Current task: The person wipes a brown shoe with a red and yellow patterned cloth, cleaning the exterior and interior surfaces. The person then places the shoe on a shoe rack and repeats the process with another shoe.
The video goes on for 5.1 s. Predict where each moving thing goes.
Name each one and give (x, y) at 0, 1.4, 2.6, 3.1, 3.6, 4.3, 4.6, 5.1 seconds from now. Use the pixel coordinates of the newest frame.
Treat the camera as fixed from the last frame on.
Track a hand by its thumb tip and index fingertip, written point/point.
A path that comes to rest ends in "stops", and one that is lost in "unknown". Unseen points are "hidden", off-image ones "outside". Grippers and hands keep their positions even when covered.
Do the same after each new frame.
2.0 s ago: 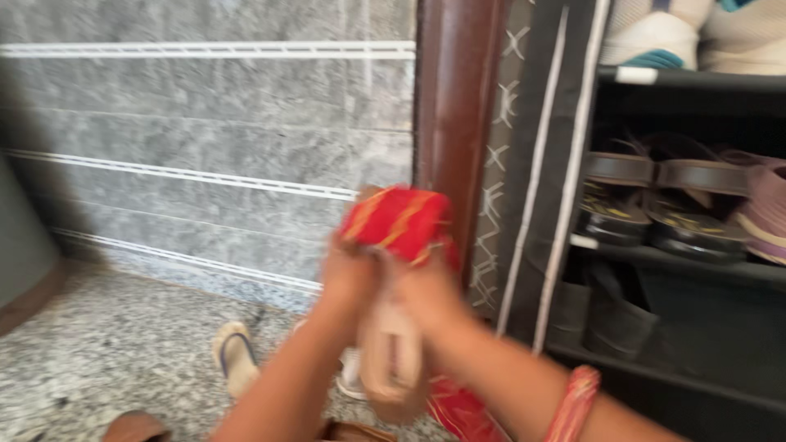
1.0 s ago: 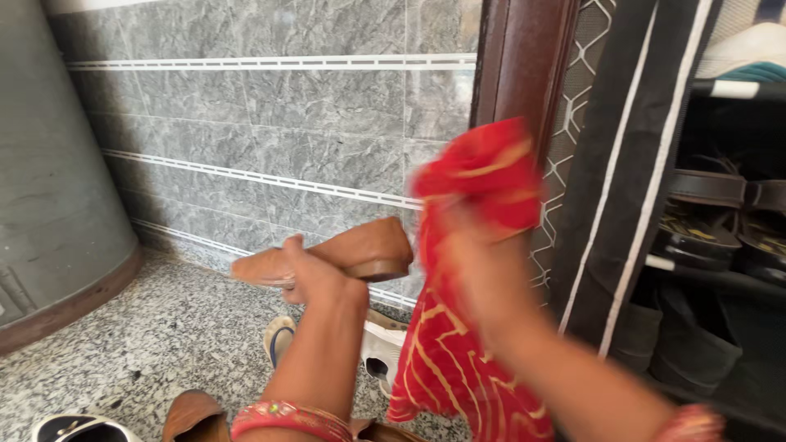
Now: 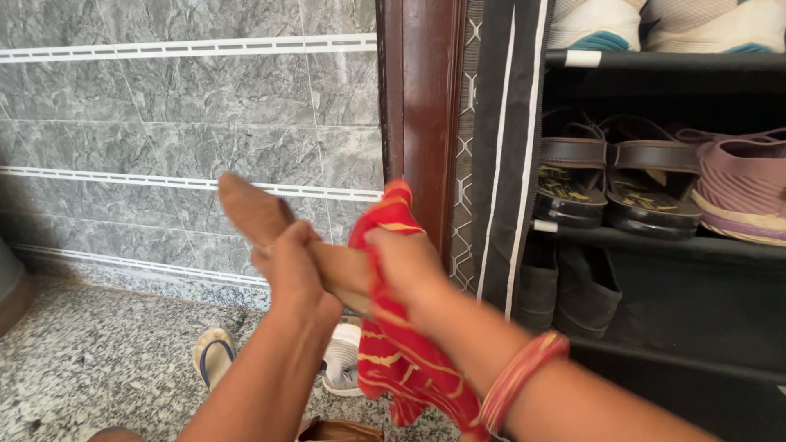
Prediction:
red and yellow patterned cloth: (399, 313) (394, 219) (472, 276) (434, 301) (435, 265) (432, 247) (368, 244) (389, 241)
brown pointed flat shoe: (307, 252) (375, 329) (380, 295) (370, 259) (291, 254) (399, 286) (352, 320) (385, 322)
left hand: (304, 228)/(256, 241) (362, 215)/(387, 220) (375, 193)/(425, 231) (349, 194)/(370, 219) (259, 204)/(283, 213) (361, 200)/(410, 215) (281, 165)/(344, 188) (302, 195)/(365, 201)
right hand: (363, 228)/(356, 243) (348, 216)/(342, 234) (452, 129)/(444, 133) (383, 229)/(394, 222) (385, 167)/(379, 174) (385, 211)/(385, 204) (318, 247)/(311, 251) (328, 217)/(333, 263)

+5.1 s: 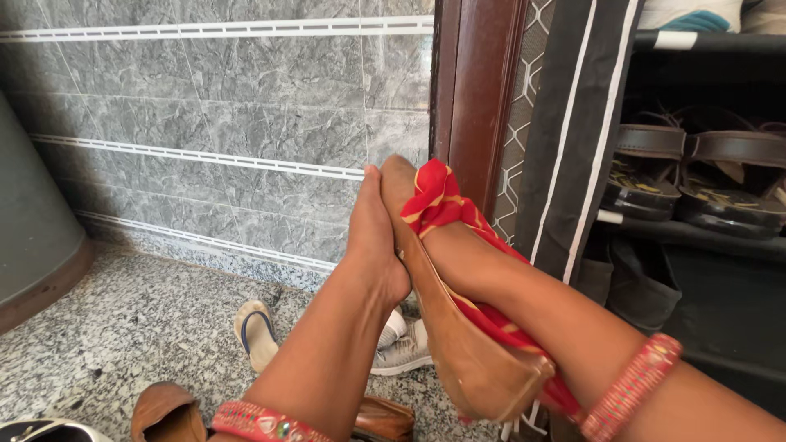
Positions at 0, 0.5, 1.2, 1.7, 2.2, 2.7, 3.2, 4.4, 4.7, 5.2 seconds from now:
red and yellow patterned cloth: (454, 221) (398, 268) (410, 283) (482, 315) (372, 262) (375, 310) (454, 205) (436, 239) (402, 244) (429, 248)
brown pointed flat shoe: (442, 301) (386, 305) (391, 177) (354, 196) (338, 164) (339, 169) (342, 192) (427, 303) (414, 335) (415, 311)
left hand: (370, 171)/(427, 181) (315, 181)/(345, 189) (399, 209)/(395, 200) (359, 233)/(319, 181) (346, 184)/(346, 177) (344, 186)/(343, 196) (338, 169)/(338, 177) (360, 159)/(401, 171) (334, 178)/(371, 192) (367, 172)/(405, 197)
right hand: (399, 193)/(395, 240) (396, 281)/(388, 285) (418, 323)/(395, 294) (482, 246)/(472, 222) (369, 299)/(360, 290) (379, 308)/(347, 284) (440, 170)/(432, 158) (393, 265)/(395, 278) (382, 308)/(372, 298) (394, 279)/(394, 277)

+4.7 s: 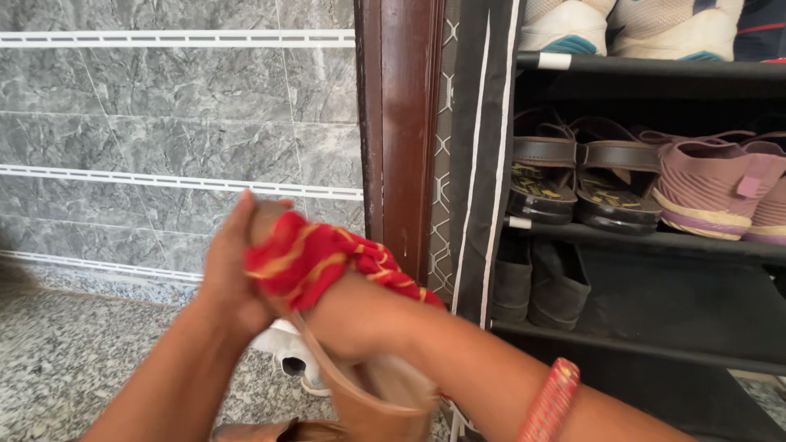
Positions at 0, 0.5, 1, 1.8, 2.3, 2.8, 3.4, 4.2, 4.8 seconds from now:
red and yellow patterned cloth: (319, 264) (349, 265) (282, 331) (293, 309) (299, 346) (363, 290) (387, 293) (342, 293) (448, 238)
brown pointed flat shoe: (338, 356) (336, 332) (257, 276) (277, 165) (276, 174) (331, 217) (245, 180) (294, 193) (316, 141)
left hand: (240, 199)/(286, 211) (273, 192)/(321, 215) (208, 190)/(235, 204) (272, 213)/(287, 210) (269, 208)/(281, 213) (341, 258)/(302, 219) (281, 219)/(201, 172) (291, 189)/(327, 198) (297, 115)/(354, 138)
right hand: (299, 333)/(290, 323) (312, 301)/(314, 298) (309, 381)/(297, 367) (313, 330)/(284, 257) (287, 342)/(275, 296) (373, 233)/(367, 208) (394, 241)/(378, 217) (308, 238)/(298, 231) (445, 121)/(433, 119)

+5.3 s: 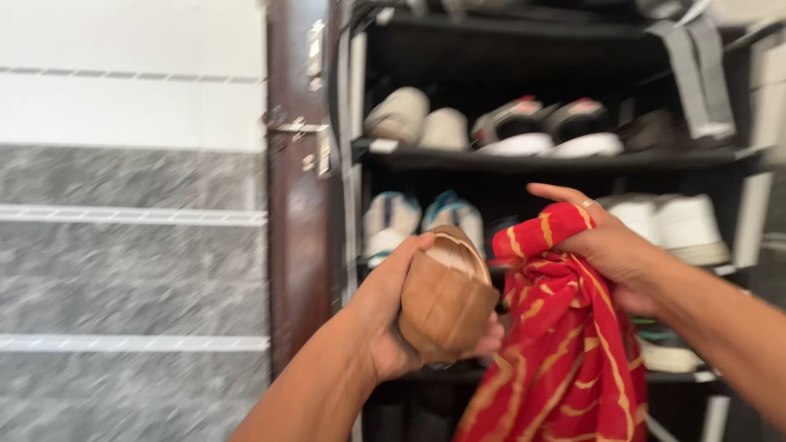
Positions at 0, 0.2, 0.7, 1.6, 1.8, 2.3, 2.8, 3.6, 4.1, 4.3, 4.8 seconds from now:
red and yellow patterned cloth: (559, 325) (712, 282) outside (659, 240) (668, 256) (606, 262) (608, 250) outside outside outside outside
brown pointed flat shoe: (446, 295) (530, 212) (658, 141) (572, 206) (570, 209) (533, 211) hidden hidden hidden hidden hidden
left hand: (428, 228)/(492, 282) (493, 167)/(550, 196) (549, 125)/(554, 185) (543, 116)/(526, 148) (548, 133)/(532, 162) (558, 143)/(545, 173) (492, 134)/(488, 168) outside outside outside outside
right hand: (536, 231)/(531, 199) (622, 206)/(572, 167) (682, 88)/(673, 105) (630, 214)/(609, 194) (635, 223)/(617, 199) (579, 212)/(572, 188) (538, 185)/(543, 169) outside outside outside outside

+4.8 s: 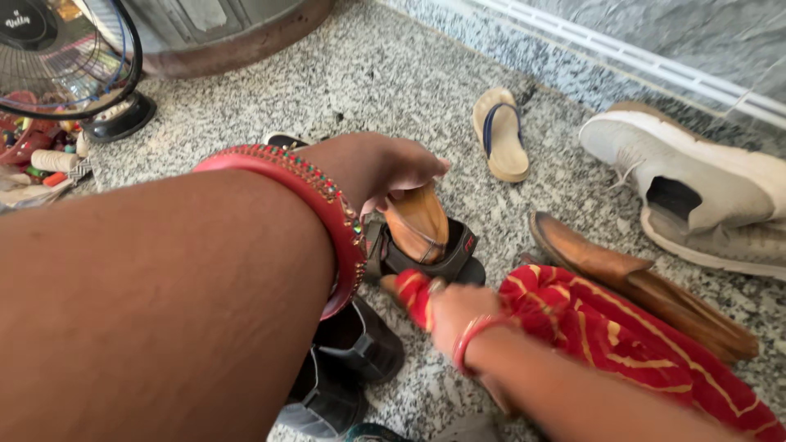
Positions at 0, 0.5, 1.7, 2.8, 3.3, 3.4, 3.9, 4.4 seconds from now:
red and yellow patterned cloth: (577, 325) outside hidden hidden hidden hidden hidden hidden
left hand: (444, 165)/(421, 184) outside unknown
right hand: (440, 330)/(441, 324) outside unknown

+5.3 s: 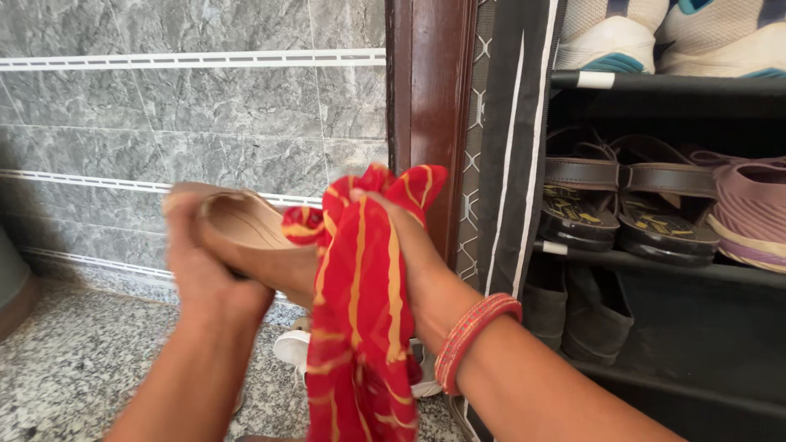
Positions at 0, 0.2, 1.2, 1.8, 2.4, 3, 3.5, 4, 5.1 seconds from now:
red and yellow patterned cloth: (362, 289) (376, 298) (397, 207) (363, 224) (336, 258) (362, 256) (413, 246) (390, 351) (361, 326)
brown pointed flat shoe: (255, 243) (269, 246) (346, 279) (354, 314) (294, 198) (306, 201) (378, 336) (298, 253) (326, 217)
left hand: (195, 199)/(221, 197) (234, 205)/(245, 198) (325, 256)/(295, 185) (315, 225)/(327, 214) (239, 171)/(335, 187) (259, 177)/(346, 192) (326, 198)/(389, 214) (232, 171)/(299, 175) (322, 264)/(331, 242)
right hand: (362, 197)/(342, 221) (384, 186)/(361, 204) (361, 190)/(333, 218) (340, 168)/(354, 150) (309, 319)/(301, 304) (307, 313)/(294, 299) (355, 268)/(354, 269) (340, 302)/(339, 302) (353, 350)/(352, 270)

